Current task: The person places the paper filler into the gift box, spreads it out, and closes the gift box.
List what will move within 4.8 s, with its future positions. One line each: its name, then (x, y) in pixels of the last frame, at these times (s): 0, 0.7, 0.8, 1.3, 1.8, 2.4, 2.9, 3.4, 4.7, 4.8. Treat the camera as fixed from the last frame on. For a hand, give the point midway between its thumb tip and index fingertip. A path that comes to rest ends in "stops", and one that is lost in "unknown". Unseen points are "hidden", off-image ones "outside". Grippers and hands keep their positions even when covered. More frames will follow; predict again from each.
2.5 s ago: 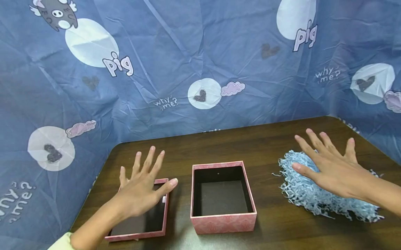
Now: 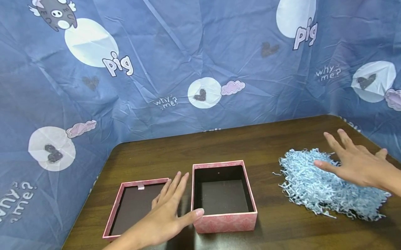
light blue shredded paper filler: (327, 185) (327, 185) (327, 185) (327, 185) (327, 185) (326, 186) (325, 186) (326, 186) (333, 162) (334, 160)
right hand: (314, 145) (313, 151) (312, 152) (307, 158) (303, 167) (304, 174) (307, 177) (314, 173) (326, 147) (325, 146)

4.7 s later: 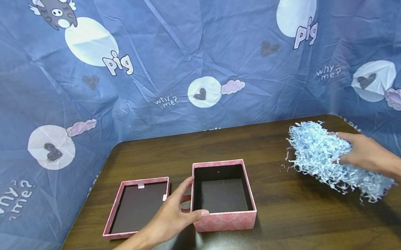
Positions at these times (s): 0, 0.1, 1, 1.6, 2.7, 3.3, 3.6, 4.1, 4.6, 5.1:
light blue shredded paper filler: (333, 161) (333, 160) (323, 146) (310, 140) (281, 146) (266, 150) (261, 153) (259, 160) (253, 162) (243, 165)
right hand: (326, 147) (325, 145) (317, 132) (303, 127) (277, 133) (265, 137) (260, 141) (258, 147) (250, 150) (243, 152)

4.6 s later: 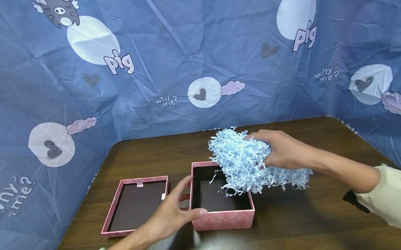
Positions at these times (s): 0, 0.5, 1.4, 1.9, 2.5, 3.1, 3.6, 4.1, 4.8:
light blue shredded paper filler: (252, 162) (242, 165) (228, 175) (224, 178) (220, 180) (220, 182) (220, 185) (219, 184) (218, 188)
right hand: (249, 150) (242, 152) (228, 162) (221, 171) (210, 181) (209, 188) (208, 192) (209, 186) (203, 180)

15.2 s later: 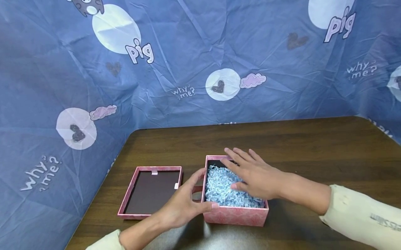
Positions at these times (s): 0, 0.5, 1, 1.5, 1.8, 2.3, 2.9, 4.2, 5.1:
left hand: (210, 181) (210, 180) (210, 181) (210, 181) (210, 181) (210, 180) (197, 174) (143, 160) (131, 169)
right hand: (223, 171) (224, 175) (222, 186) (224, 183) (226, 174) (223, 163) (218, 162) (181, 173) (163, 194)

